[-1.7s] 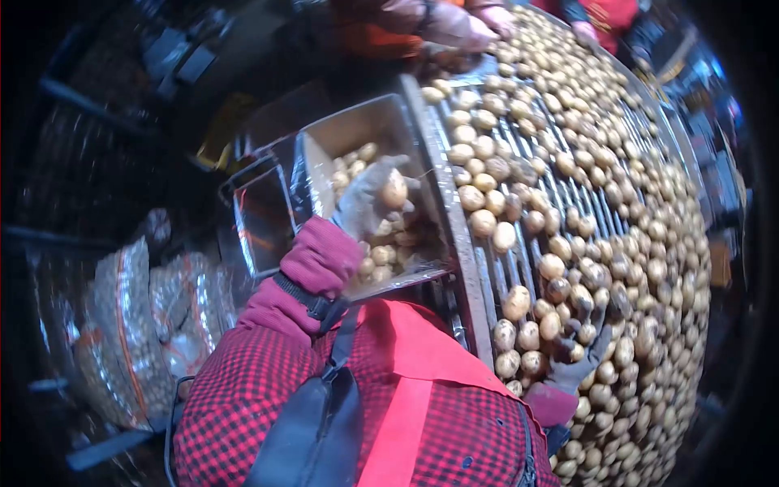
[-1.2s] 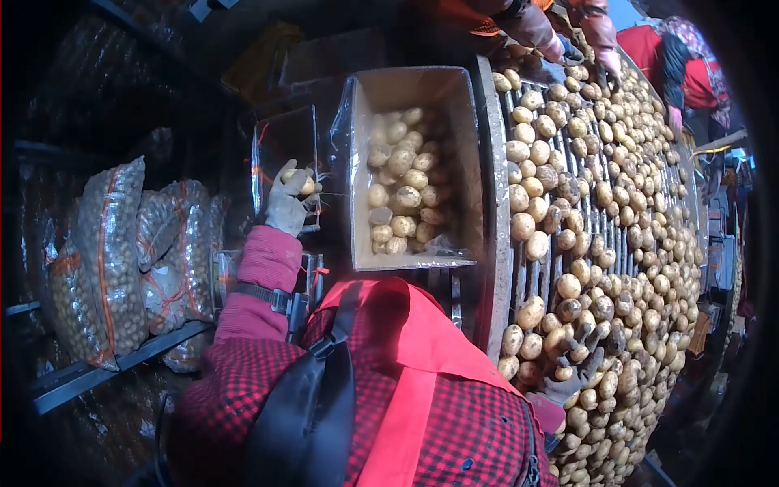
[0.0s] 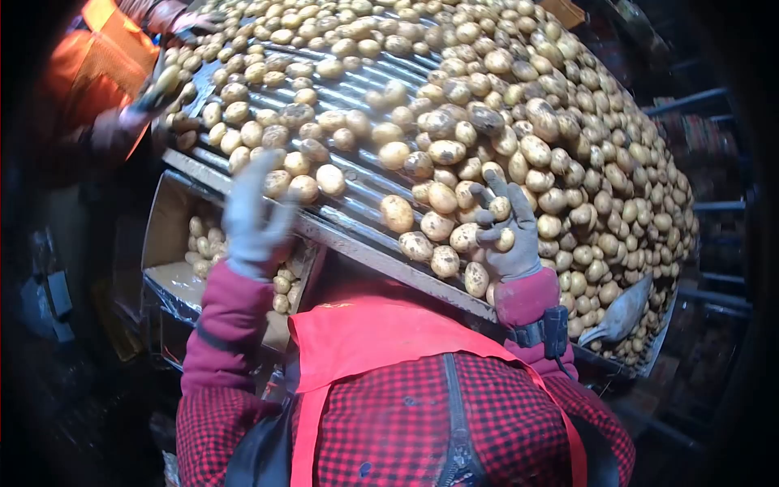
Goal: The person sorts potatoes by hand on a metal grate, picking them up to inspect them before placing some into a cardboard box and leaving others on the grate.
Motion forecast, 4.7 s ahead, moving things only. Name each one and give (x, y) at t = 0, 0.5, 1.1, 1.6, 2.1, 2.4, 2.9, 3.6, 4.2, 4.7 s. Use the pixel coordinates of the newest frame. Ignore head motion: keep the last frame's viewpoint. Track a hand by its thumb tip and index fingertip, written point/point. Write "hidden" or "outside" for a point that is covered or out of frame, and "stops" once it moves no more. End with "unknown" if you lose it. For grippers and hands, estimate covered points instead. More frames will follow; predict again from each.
pair of small potatoes: (502, 224) (564, 267) (546, 239) (514, 217) (495, 202) (486, 207) (567, 272) hidden hidden hidden
left hand: (290, 193)/(274, 155) (480, 247)/(518, 226) (453, 129)/(447, 112) (218, 229)/(220, 215) (280, 425)/(275, 427) (225, 384)/(207, 387) (534, 205)/(580, 180) (545, 194)/(571, 179) (443, 78)/(467, 62) (447, 43)/(462, 13)
right hand: (516, 189)/(490, 172) (581, 247)/(570, 222) (564, 211)/(545, 195) (527, 184)/(502, 170) (497, 169)/(472, 154) (492, 183)/(474, 158) (578, 247)/(574, 224) (554, 217)/(552, 212) (490, 118)/(485, 112) (516, 136)/(511, 122)

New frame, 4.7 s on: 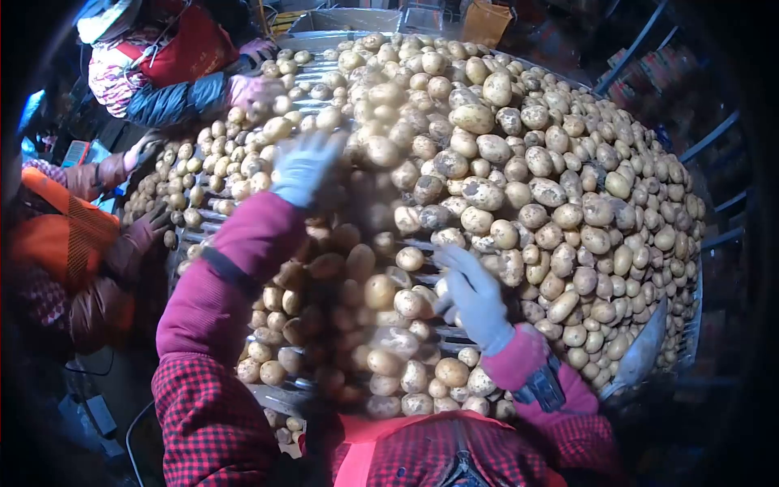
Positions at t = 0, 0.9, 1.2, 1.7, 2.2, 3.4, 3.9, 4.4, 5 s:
handful of yellow potatoes: hidden hidden hidden hidden hidden hidden hidden (232, 214) outside
left hand: (345, 180)/(347, 132) (367, 130)/(379, 110) (336, 118)/(338, 95) (283, 187)/(275, 156) (285, 289)/(280, 258) (270, 163)/(259, 151) (287, 157)/(309, 129) (243, 224)/(239, 195) outside
right hand: (451, 271)/(446, 247) (483, 262)/(472, 252) (486, 264)/(472, 255) (484, 263)/(468, 252) (479, 272)/(463, 255) (474, 269)/(463, 254) (473, 269)/(462, 252) (471, 286)/(459, 259) (466, 280)/(461, 245)

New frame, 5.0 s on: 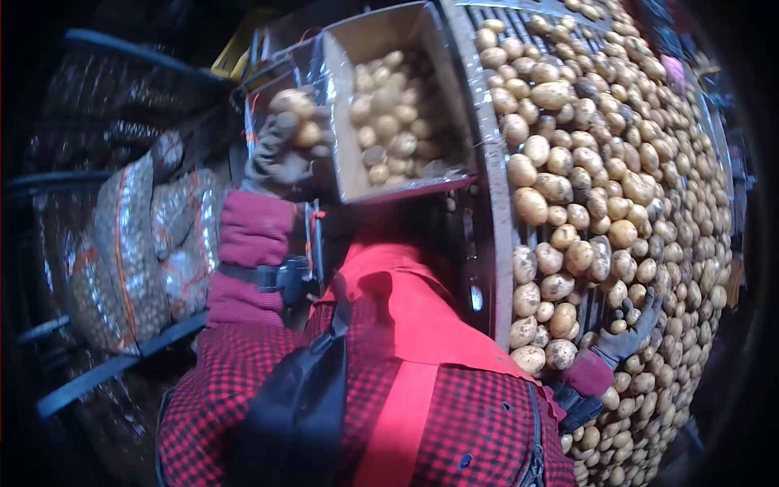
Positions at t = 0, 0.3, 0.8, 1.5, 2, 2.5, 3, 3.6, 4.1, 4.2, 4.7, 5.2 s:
pair of small potatoes: (626, 321) (626, 316) (622, 327) (595, 361) (617, 314) (616, 307) (612, 297) (611, 298) (611, 300) (609, 306) (613, 328) (614, 316)
handful of yellow potatoes: (298, 117) (250, 238) hidden hidden hidden hidden hidden hidden hidden hidden hidden hidden
pair of pale oval potatoes: hidden hidden hidden hidden hidden (652, 132) (353, 67) (256, 184) hidden hidden hidden hidden
left hand: (280, 115)/(305, 94) (248, 233)/(251, 227) (373, 137)/(372, 113) (590, 101)/(594, 94) (662, 170)/(667, 154) (655, 146)/(651, 129) (354, 54)/(359, 48) (240, 168)/(255, 167) (340, 73)/(326, 52) (438, 71)/(437, 38) (591, 261)/(610, 264) (603, 103)/(618, 95)
right hand: (640, 309)/(656, 296) (642, 299)/(656, 287) (641, 314)/(652, 295) (620, 349)/(631, 333) (637, 299)/(642, 279) (625, 287)/(641, 267) (608, 280)/(634, 253) (609, 282)/(631, 254) (615, 282)/(638, 258) (616, 285)/(633, 264) (632, 310)/(640, 293) (636, 304)/(638, 282)

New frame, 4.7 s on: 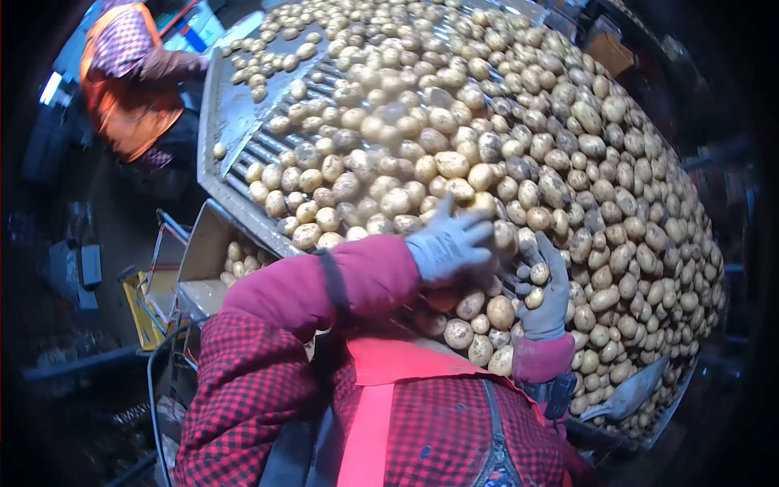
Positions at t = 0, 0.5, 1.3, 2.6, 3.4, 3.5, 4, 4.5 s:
pair of small potatoes: (537, 285) (527, 279) (533, 280) (543, 297) (544, 290) (544, 289) (539, 290) (508, 265)
pair of muddy potatoes: hidden hidden hidden hidden hidden hidden (493, 165) (227, 342)
left hand: (467, 272)/(483, 256) (365, 139)/(369, 114) (453, 165)/(474, 145) (435, 196)/(454, 178) (491, 154)/(490, 146) (489, 157)/(489, 151) (495, 183)/(496, 155) (223, 334)/(222, 327)
right hand: (538, 258)/(535, 232) (537, 250)/(525, 228) (540, 252)/(533, 230) (553, 272)/(548, 246) (558, 260)/(544, 239) (557, 259)/(541, 238) (556, 254)/(536, 237) (514, 232)/(498, 209)

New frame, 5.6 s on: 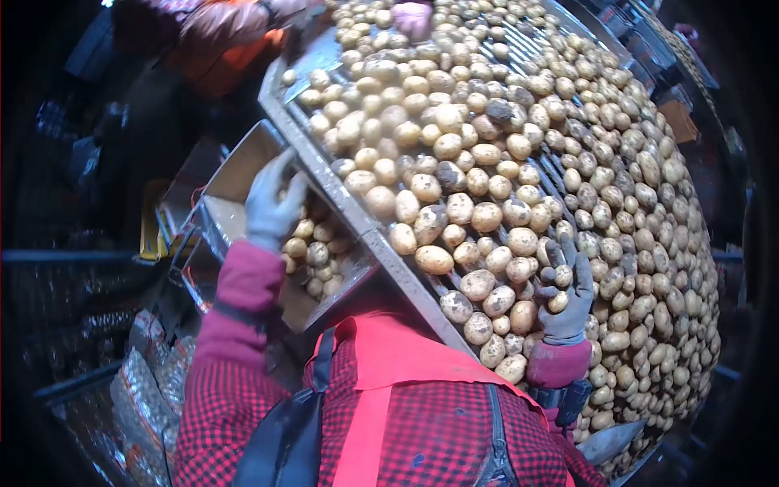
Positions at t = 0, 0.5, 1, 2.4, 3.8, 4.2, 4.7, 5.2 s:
large blemished potato: hidden hidden hidden (300, 233) (276, 304) (300, 270) (420, 262) (458, 256)
left hand: (298, 179)/(289, 152) (388, 71)/(393, 51) (420, 107)/(430, 107) (275, 214)/(297, 200) (250, 293)/(259, 276) (317, 287)/(282, 235) (418, 267)/(422, 232) (468, 275)/(472, 230)
right hand: (584, 260)/(572, 237) (570, 263)/(569, 254) (535, 143)/(521, 136) (475, 253)/(480, 239) (250, 210)/(254, 204) (312, 259)/(295, 247) (431, 238)/(422, 223) (474, 238)/(466, 240)

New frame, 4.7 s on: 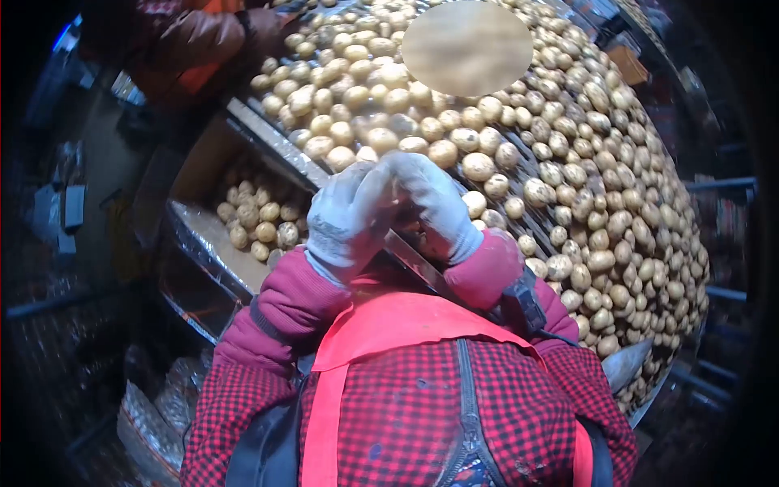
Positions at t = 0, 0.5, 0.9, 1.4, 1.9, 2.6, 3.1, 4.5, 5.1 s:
large blemished potato: (389, 195) (425, 189) (417, 172) (408, 189) (418, 206) (217, 243) hidden hidden hidden
large pale oval potato: hidden hidden hidden hidden hidden hidden hidden (492, 230) (524, 273)
left hand: (388, 204)/(385, 160) (438, 206)/(433, 164) (395, 137)/(434, 152) (423, 212)/(405, 167) (427, 228)/(411, 191) (225, 245)/(220, 234) (206, 230)/(181, 225) (423, 155)/(441, 133) (488, 173)/(511, 167)
right hand: (395, 167)/(384, 160) (437, 165)/(429, 174) (447, 153)/(437, 155) (413, 174)/(414, 177) (423, 188)/(422, 184) (428, 164)/(417, 160) (426, 178)/(419, 169) (478, 227)/(497, 199) (503, 289)/(531, 250)

